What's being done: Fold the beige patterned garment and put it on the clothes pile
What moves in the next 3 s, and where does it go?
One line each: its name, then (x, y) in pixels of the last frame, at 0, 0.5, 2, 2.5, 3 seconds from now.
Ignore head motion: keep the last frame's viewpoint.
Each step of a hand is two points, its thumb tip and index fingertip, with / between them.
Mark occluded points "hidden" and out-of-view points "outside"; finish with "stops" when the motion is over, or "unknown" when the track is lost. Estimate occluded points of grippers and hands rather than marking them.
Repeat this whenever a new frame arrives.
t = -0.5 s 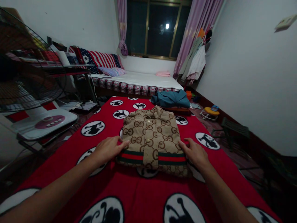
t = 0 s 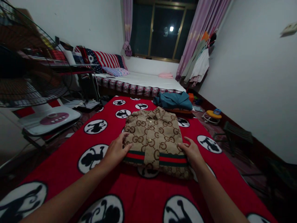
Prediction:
beige patterned garment: (154, 141) (157, 127) (174, 96) (173, 94) (173, 96)
left hand: (131, 142)/(130, 134) (176, 147)/(176, 139) (144, 132)/(148, 128) stops
right hand: (178, 141)/(182, 135) (153, 129)/(163, 128) (181, 93)/(185, 94) (171, 93)/(173, 87) (174, 97)/(178, 94)

